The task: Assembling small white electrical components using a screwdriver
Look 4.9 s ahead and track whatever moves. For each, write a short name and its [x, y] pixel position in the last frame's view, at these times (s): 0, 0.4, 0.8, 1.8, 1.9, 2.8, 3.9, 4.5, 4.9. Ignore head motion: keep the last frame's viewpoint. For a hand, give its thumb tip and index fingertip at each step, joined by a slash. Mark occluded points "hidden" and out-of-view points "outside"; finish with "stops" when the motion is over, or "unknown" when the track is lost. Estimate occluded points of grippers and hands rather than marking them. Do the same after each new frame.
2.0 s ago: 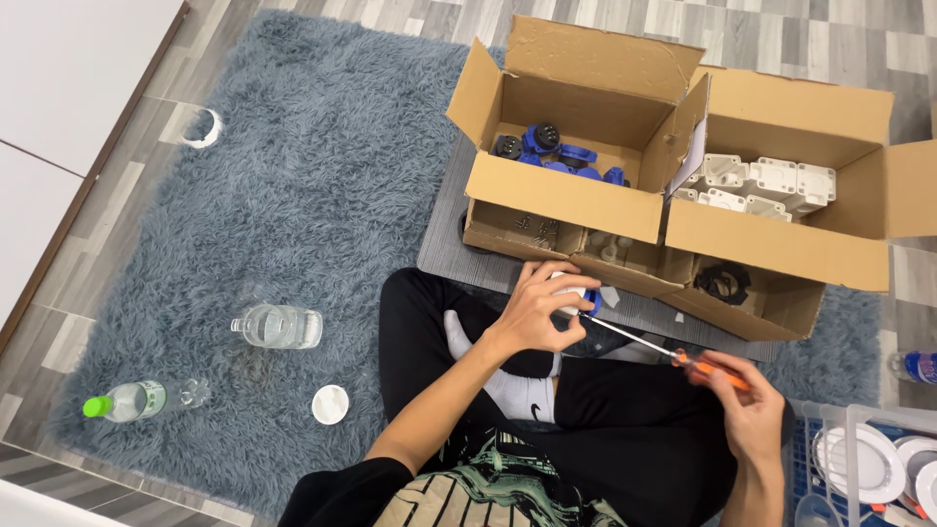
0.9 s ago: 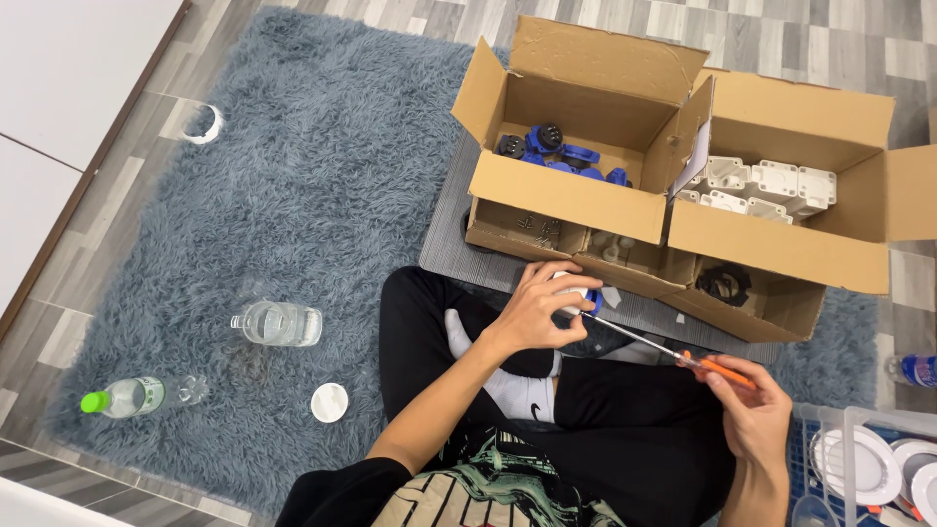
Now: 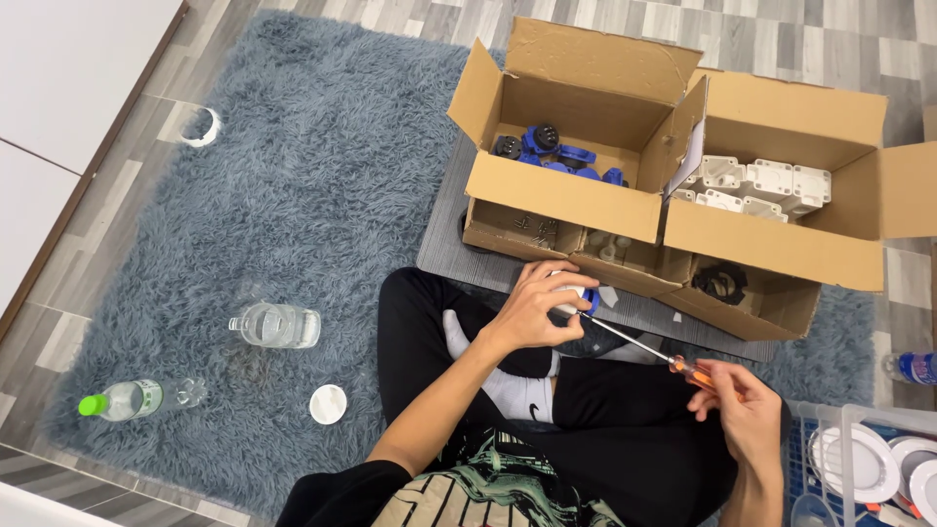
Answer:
orange-handled screwdriver: [669, 360] [673, 355] [673, 359] [681, 359] [683, 358] [694, 359] [679, 358] stops
left hand: [574, 317]/[584, 313] [575, 317]/[584, 312] [575, 316]/[584, 312] [582, 317]/[586, 311] [584, 315]/[589, 308] [528, 232]/[539, 226] [577, 324]/[589, 299] [583, 321]/[586, 310] [584, 323]/[585, 314]
right hand: [716, 366]/[699, 365] [701, 386]/[707, 368] [712, 367]/[704, 362] [712, 382]/[714, 368] [713, 382]/[716, 370] [727, 387]/[729, 372] [726, 379]/[724, 368] stops

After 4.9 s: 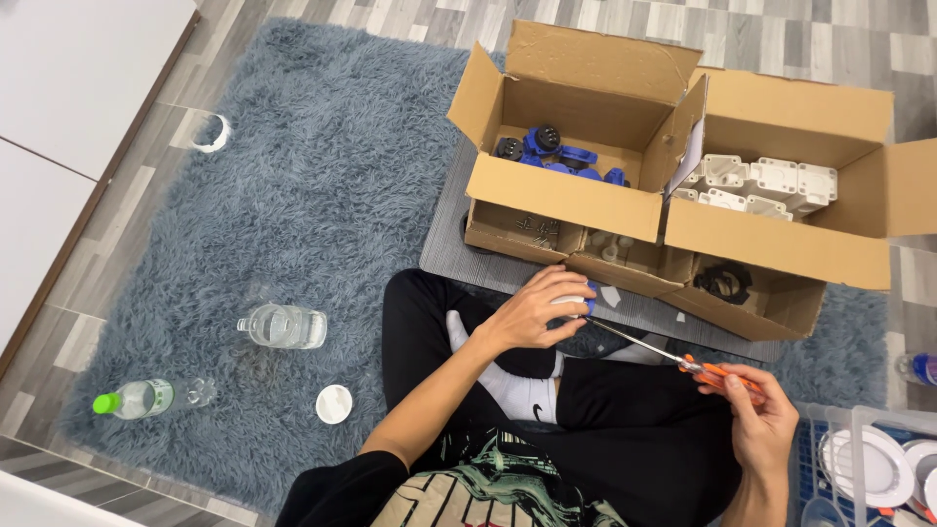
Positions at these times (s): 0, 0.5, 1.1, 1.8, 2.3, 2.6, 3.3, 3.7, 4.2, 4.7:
right hand: [730, 377]/[725, 368] [728, 363]/[712, 368] [708, 377]/[716, 360] [707, 372]/[709, 365] [713, 368]/[705, 361] [710, 381]/[716, 368] [706, 379]/[717, 361] [711, 366]/[704, 366] [707, 379]/[717, 365] [715, 377]/[709, 366]

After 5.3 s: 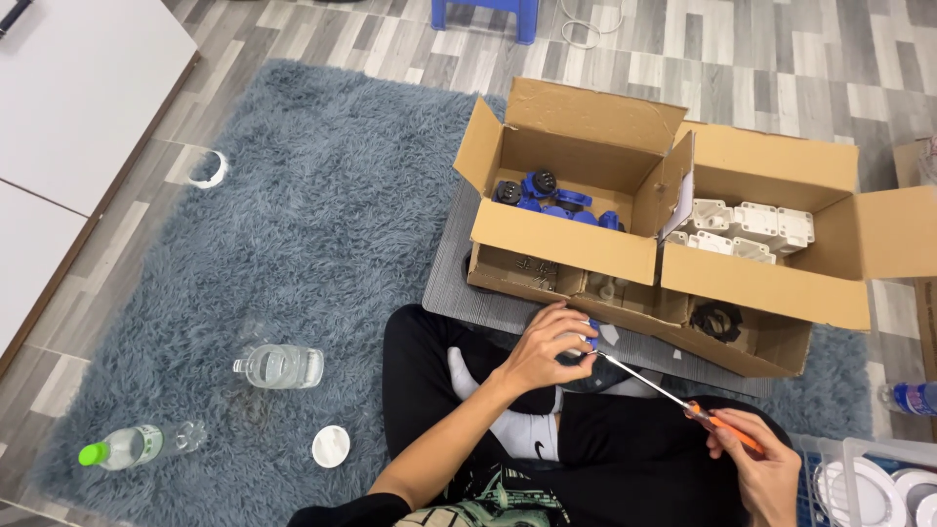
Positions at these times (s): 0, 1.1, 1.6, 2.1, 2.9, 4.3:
orange-handled screwdriver: [684, 405] [620, 394] [623, 400] [624, 400] [550, 431] [553, 444]
blue and black capped socket: [593, 335] [589, 340] [589, 340] [589, 340] [589, 338] [577, 414]
left hand: [593, 355]/[588, 352] [546, 287]/[526, 284] outside unknown
right hand: [719, 426]/[716, 415] [637, 404]/[634, 397] [625, 404]/[622, 396] [622, 405]/[622, 396] [544, 455]/[529, 441] [603, 402]/[599, 385]

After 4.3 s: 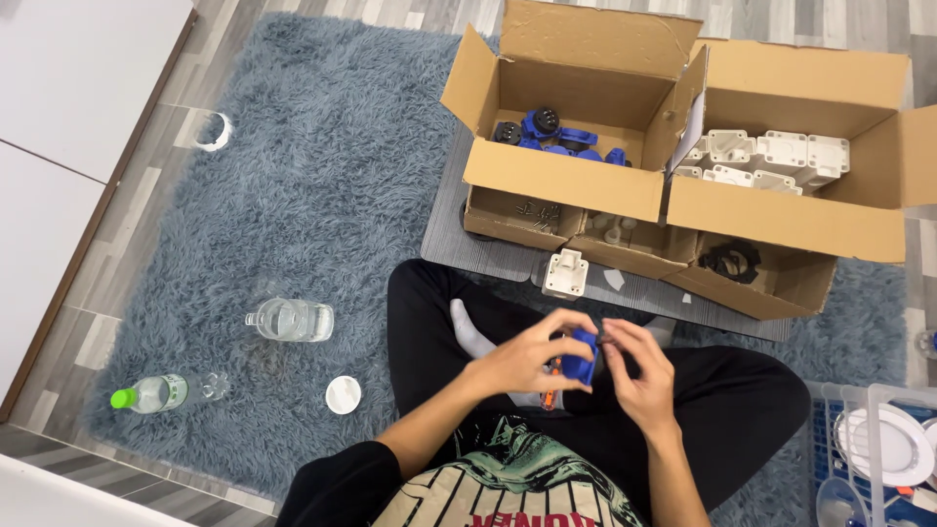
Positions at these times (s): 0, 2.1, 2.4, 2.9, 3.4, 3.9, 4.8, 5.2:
orange-handled screwdriver: [552, 384] [560, 359] [585, 367] [602, 373] [613, 357] [594, 354] [582, 360] [562, 383]
blue and black capped socket: [578, 356] [549, 495] [541, 389] [485, 296] [490, 301] [505, 302] [491, 308] [482, 316]
left hand: [587, 386]/[598, 355] [524, 505]/[585, 520] [518, 384]/[558, 383] [468, 289]/[491, 279] [500, 291]/[500, 287] [493, 280]/[513, 284] [498, 294]/[504, 302] [487, 308]/[495, 316]
right hand: [606, 344]/[602, 327] [541, 382]/[552, 355] [586, 384]/[586, 357] [633, 393]/[611, 370] [624, 386]/[629, 356] [613, 375]/[616, 363] [600, 382]/[600, 364] [586, 389]/[574, 396]

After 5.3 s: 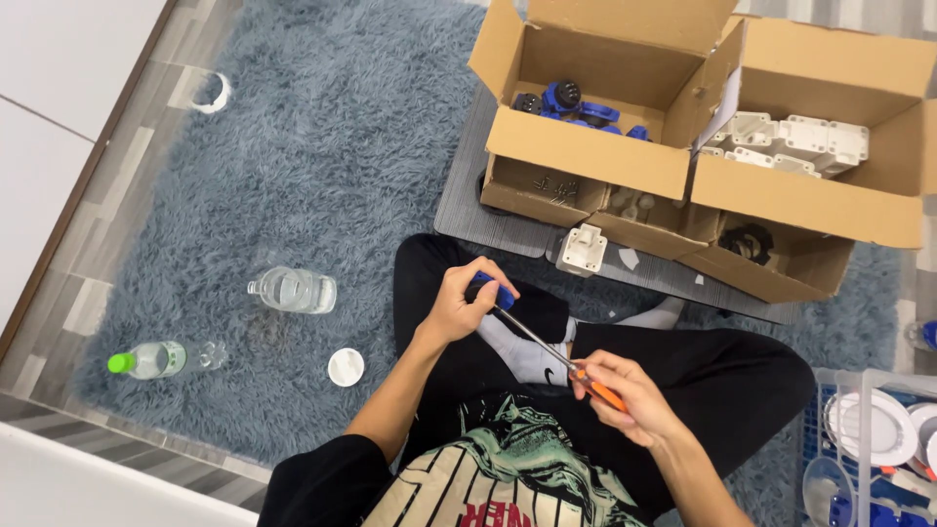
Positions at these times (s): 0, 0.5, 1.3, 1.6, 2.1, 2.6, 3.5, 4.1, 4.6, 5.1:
orange-handled screwdriver: [565, 362] [566, 378] [554, 388] [563, 381] [586, 369] [604, 382] [600, 381] [602, 387] [600, 385] [600, 371]
blue and black capped socket: [490, 291] [483, 313] [470, 326] [476, 320] [488, 311] [506, 313] [517, 314] [517, 309] [527, 310] [502, 295]
left hand: [500, 280]/[506, 288] [489, 295]/[496, 305] [477, 309]/[485, 317] [482, 303]/[489, 313] [489, 288]/[503, 295] [506, 293]/[516, 299] [524, 295]/[528, 304] [520, 292]/[528, 298] [532, 292]/[536, 305] [513, 282]/[512, 285]
right hand: [590, 366]/[577, 375] [581, 401]/[574, 377] [570, 409]/[565, 387] [580, 403]/[573, 381] [591, 385]/[598, 371] [620, 397]/[637, 385] [614, 408]/[625, 389] [614, 410]/[627, 395] [615, 415]/[626, 399] [610, 398]/[615, 380]

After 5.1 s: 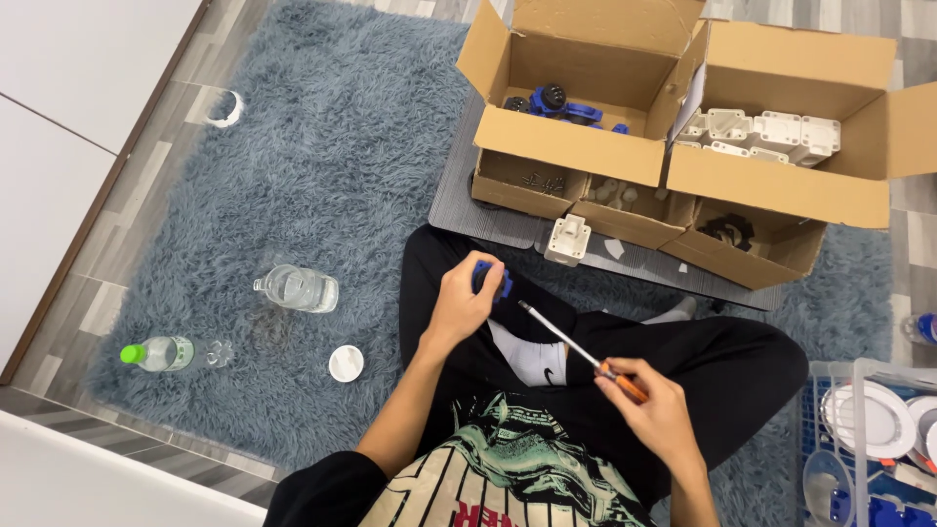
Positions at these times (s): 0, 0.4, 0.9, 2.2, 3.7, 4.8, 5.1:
orange-handled screwdriver: [589, 357] [576, 322] [558, 315] stops
blue and black capped socket: [492, 281] [513, 313] [540, 331] [557, 354] [581, 353] [553, 332] [559, 308]
left hand: [502, 268]/[502, 272] [524, 335]/[528, 290] [550, 324]/[561, 315] [549, 328]/[571, 354] [568, 308]/[597, 330] [548, 298]/[574, 331] [548, 305]/[564, 289]
right hand: [599, 383]/[604, 366] [581, 349]/[578, 337] [539, 363]/[569, 314] [588, 367]/[571, 333] [627, 335]/[584, 328] [579, 290]/[567, 293] [563, 324]/[567, 278]

